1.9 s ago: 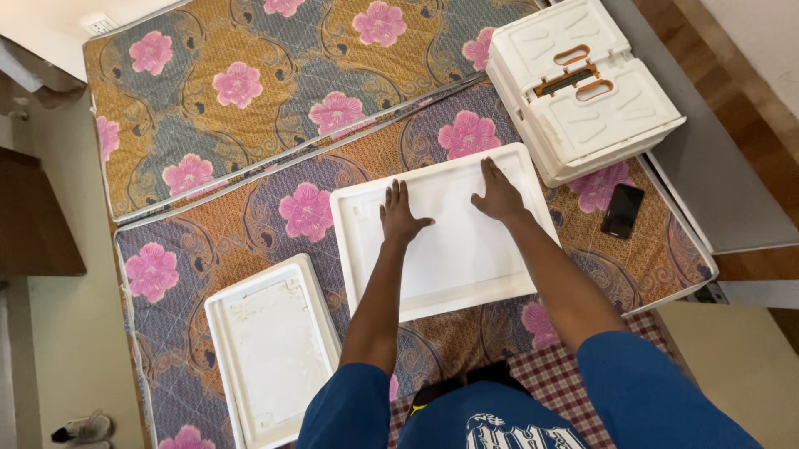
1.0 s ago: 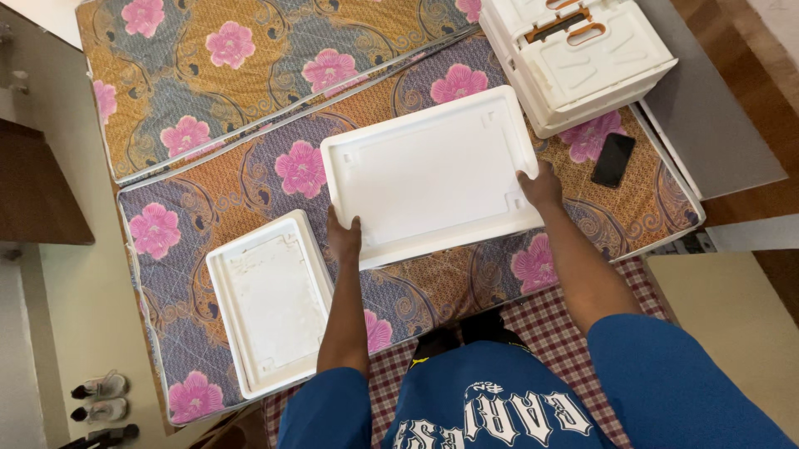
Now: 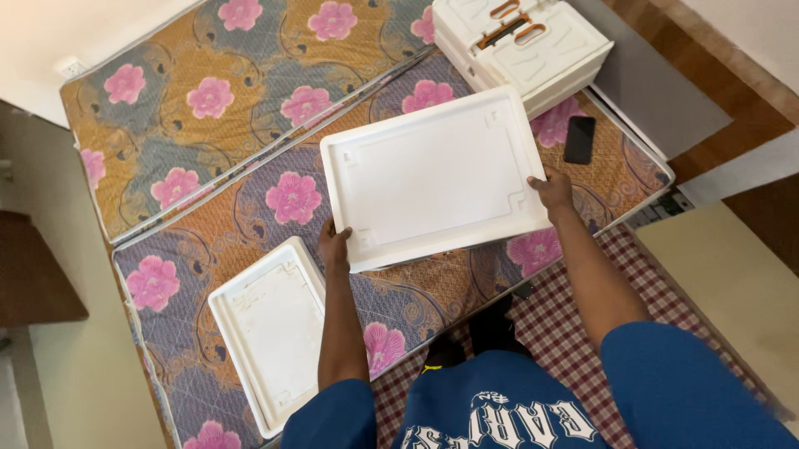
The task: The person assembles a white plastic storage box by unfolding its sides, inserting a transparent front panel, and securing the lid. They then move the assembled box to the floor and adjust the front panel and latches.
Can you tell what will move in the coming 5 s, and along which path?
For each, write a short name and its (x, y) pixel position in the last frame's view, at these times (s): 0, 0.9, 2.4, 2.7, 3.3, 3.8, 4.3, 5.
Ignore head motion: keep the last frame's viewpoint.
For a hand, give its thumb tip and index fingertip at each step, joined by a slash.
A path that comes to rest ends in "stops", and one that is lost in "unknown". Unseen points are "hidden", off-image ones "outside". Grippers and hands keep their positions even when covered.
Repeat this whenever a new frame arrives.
white plastic storage box with transparent doors: (436, 178) (542, 252) outside outside (776, 405) (741, 399) (725, 390) (728, 384)
left hand: (351, 233)/(338, 216) (428, 234)/(424, 214) (707, 343)/(714, 320) (718, 347)/(729, 321) (693, 337)/(696, 315) (673, 338)/(676, 321) (665, 331)/(667, 316) (670, 334)/(668, 320)
right hand: (528, 181)/(529, 173) (647, 316)/(654, 307) outside outside outside outside outside outside

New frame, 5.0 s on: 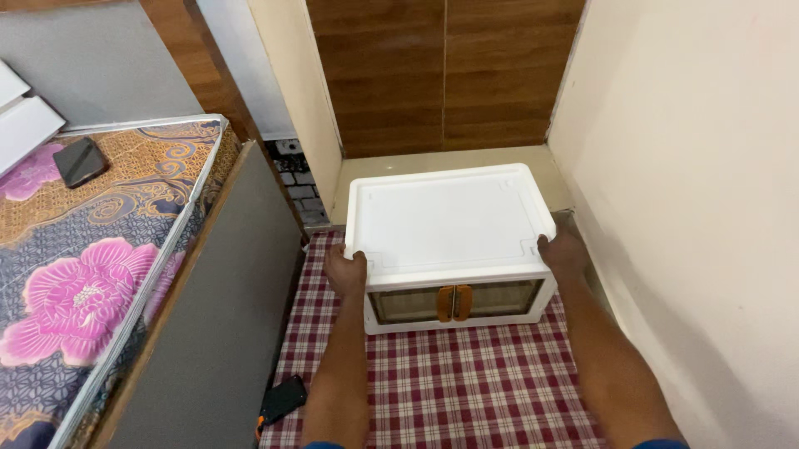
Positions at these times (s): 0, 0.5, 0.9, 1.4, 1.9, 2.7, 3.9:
white plastic storage box with transparent doors: (451, 246) (440, 252) (445, 251) (443, 253) (447, 257) (454, 257) (466, 257)
left hand: (359, 257)/(345, 249) (363, 277)/(330, 272) (369, 287)/(343, 271) (360, 282)/(343, 266) (361, 288)/(344, 271) (372, 282)/(348, 269) (432, 290)/(430, 275)
right hand: (541, 239)/(558, 225) (527, 255)/(549, 253) (533, 257)/(559, 252) (533, 258)/(553, 259) (545, 269)/(557, 271) (532, 265)/(559, 247) (481, 294)/(476, 277)

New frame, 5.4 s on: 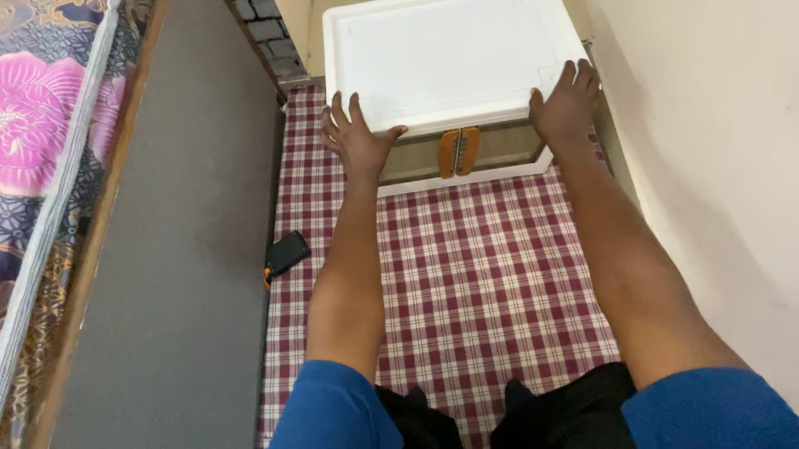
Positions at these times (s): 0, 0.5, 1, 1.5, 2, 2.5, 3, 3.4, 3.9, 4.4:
white plastic storage box with transparent doors: (456, 87) (458, 92) (455, 94) (457, 97) (492, 101) (470, 113) (469, 117) (472, 113) (475, 112) (467, 114)
left hand: (407, 131)/(352, 99) (394, 137)/(322, 128) (383, 129)/(327, 126) (339, 128)/(346, 143) (376, 128)/(387, 137) (434, 162)/(436, 151) (448, 166)/(448, 152) (459, 165)/(456, 160) (456, 177)/(453, 174) (447, 185)/(445, 181)
right hand: (535, 95)/(571, 65) (565, 97)/(599, 84) (580, 100)/(586, 94) (571, 102)/(573, 104) (562, 106)/(547, 121) (494, 138)/(493, 144) (489, 148)/(490, 144) (479, 151)/(484, 151) (496, 165)/(497, 168) (500, 175)/(502, 176)

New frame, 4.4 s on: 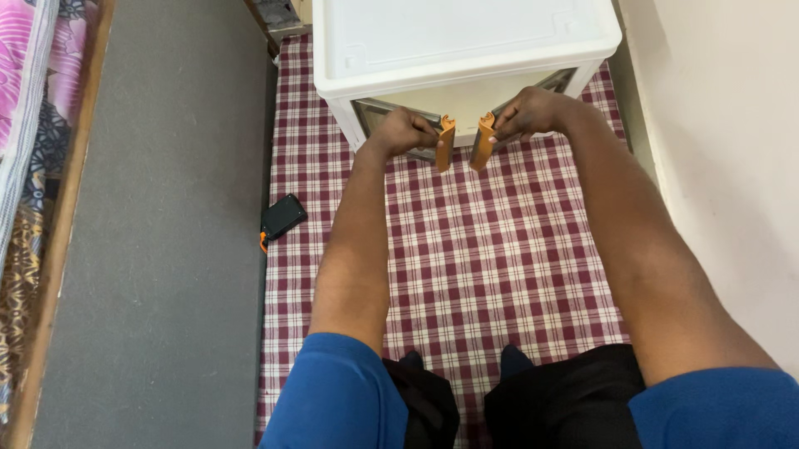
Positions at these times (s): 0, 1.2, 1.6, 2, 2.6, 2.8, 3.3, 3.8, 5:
white plastic storage box with transparent doors: (462, 62) (453, 67) (456, 67) (457, 67) (459, 66) (454, 66) (458, 56) (466, 55) (445, 64)
left hand: (438, 144)/(435, 140) (439, 116)/(436, 110) (437, 114)/(434, 111) (438, 113)/(432, 117) (444, 114)/(438, 117) (451, 108)/(444, 108) (413, 87)/(417, 62) (413, 80)/(417, 58) (365, 91)/(287, 70)
right hand: (495, 134)/(497, 135) (467, 108)/(476, 115) (471, 109)/(481, 113) (473, 105)/(486, 117) (474, 105)/(489, 113) (475, 94)/(489, 99) (490, 75)/(493, 54) (492, 73)/(495, 61) (528, 65)/(593, 18)

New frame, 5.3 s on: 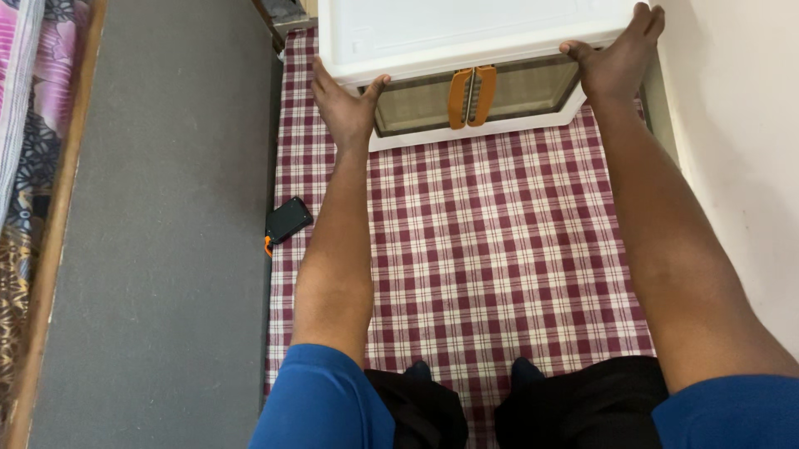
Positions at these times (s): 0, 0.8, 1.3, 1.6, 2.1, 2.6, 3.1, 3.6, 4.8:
white plastic storage box with transparent doors: (474, 60) (479, 59) (487, 64) (502, 64) (499, 65) (478, 82) (474, 67) (469, 39) (437, 30)
left hand: (393, 80)/(313, 60) (447, 102)/(437, 85) (476, 109)/(467, 110) (488, 120)/(479, 119) (442, 146)/(443, 136) (397, 160)/(408, 153) (395, 167)/(403, 160) (403, 172)/(406, 165) (428, 136)/(430, 110)
right hand: (567, 52)/(645, 5) (505, 84)/(512, 75) (492, 97)/(497, 99) (521, 100)/(526, 102) (584, 120)/(576, 114) (582, 127)/(572, 123) (571, 129)/(563, 130) (546, 133)/(538, 131) (459, 107)/(458, 105)

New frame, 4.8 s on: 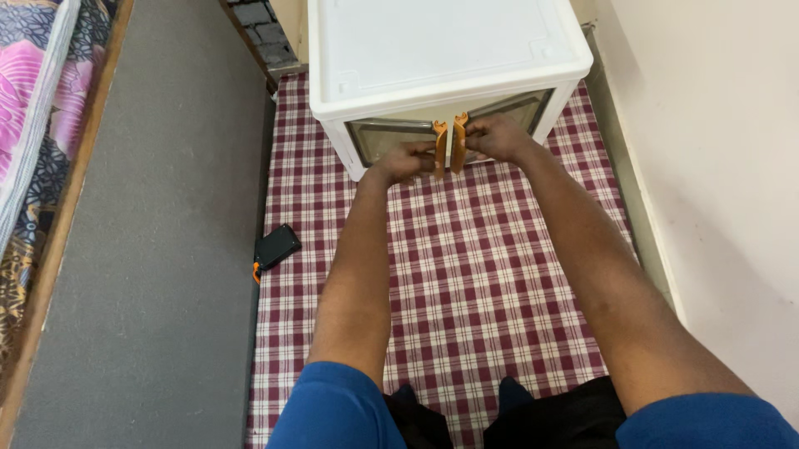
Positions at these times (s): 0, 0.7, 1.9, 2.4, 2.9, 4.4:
white plastic storage box with transparent doors: (444, 75) (423, 67) (429, 67) (431, 63) (435, 61) (427, 69)
left hand: (436, 167)/(437, 144) (430, 152)/(423, 122) (435, 152)/(420, 123) (435, 154)/(419, 124) (435, 154)/(421, 122) (421, 134)/(416, 129)
right hand: (464, 141)/(463, 139) (435, 126)/(442, 126) (440, 120)/(443, 123) (447, 117)/(453, 119) stops

